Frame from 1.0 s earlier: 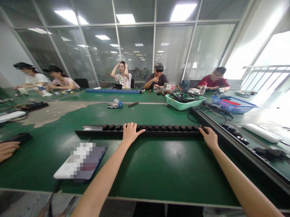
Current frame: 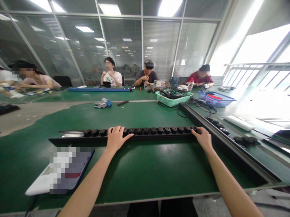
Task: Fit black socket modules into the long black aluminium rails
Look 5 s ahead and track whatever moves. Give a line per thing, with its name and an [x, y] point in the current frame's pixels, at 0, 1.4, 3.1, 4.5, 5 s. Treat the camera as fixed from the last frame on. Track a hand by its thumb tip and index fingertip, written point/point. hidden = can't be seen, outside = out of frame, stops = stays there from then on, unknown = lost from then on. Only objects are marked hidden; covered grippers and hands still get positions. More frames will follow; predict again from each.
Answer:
black socket module: [197, 130] [206, 130] [208, 133] [205, 135] [205, 135]
right hand: [192, 130]/[194, 129] [200, 130]/[203, 130] [205, 132]/[204, 127] [183, 128]/[183, 124] [185, 127]/[183, 124]

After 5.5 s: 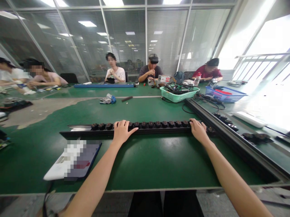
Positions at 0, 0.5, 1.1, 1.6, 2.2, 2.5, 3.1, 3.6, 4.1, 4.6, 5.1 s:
black socket module: [192, 124] [193, 123] [196, 124] [197, 124] [199, 124] [200, 124] [201, 123] [203, 123] [204, 123] stops

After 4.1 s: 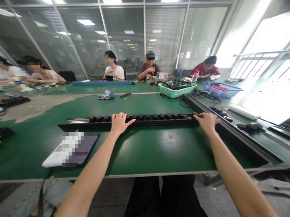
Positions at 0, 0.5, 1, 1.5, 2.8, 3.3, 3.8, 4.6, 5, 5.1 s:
black socket module: [200, 116] [200, 116] [201, 116] [202, 116] [204, 116] [205, 116] [206, 116] stops
right hand: [195, 114]/[198, 116] [196, 114]/[199, 116] [197, 115]/[200, 116] [199, 115]/[201, 116] [201, 115]/[203, 117] [202, 115]/[204, 116] [204, 116]/[207, 117] [205, 115]/[209, 115] [205, 116]/[206, 117] [206, 116]/[206, 117]

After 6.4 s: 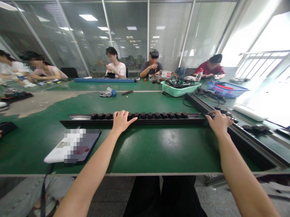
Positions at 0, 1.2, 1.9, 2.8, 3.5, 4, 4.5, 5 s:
black socket module: [212, 116] [213, 120] [215, 124] stops
black socket module: [185, 115] [185, 115] [185, 115] [186, 115] [187, 116] [189, 116] stops
right hand: [208, 115]/[212, 114] [209, 115]/[211, 114] [184, 116]/[180, 113] [186, 115]/[183, 113] [186, 115]/[183, 113] [188, 115]/[185, 113] [188, 116]/[189, 110] [188, 115]/[189, 113]

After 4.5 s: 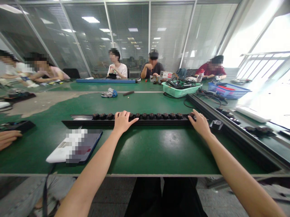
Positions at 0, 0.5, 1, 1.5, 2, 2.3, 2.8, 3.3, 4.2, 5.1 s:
right hand: [189, 117]/[191, 111] [189, 116]/[190, 114] [190, 116]/[190, 114] [191, 116]/[191, 115] [191, 116]/[191, 115] [190, 116]/[190, 115] stops

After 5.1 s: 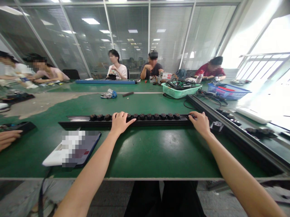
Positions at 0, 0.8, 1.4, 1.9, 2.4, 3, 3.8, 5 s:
black socket module: [193, 117] [196, 117] [196, 117] [197, 117] [198, 117] [200, 117] [201, 118] [204, 119]
right hand: [190, 115]/[189, 115] [192, 116]/[192, 116] [192, 117]/[192, 116] [194, 116]/[194, 116] [195, 116]/[194, 116] [197, 116]/[196, 116] [197, 117]/[197, 114] [201, 118]/[199, 118]

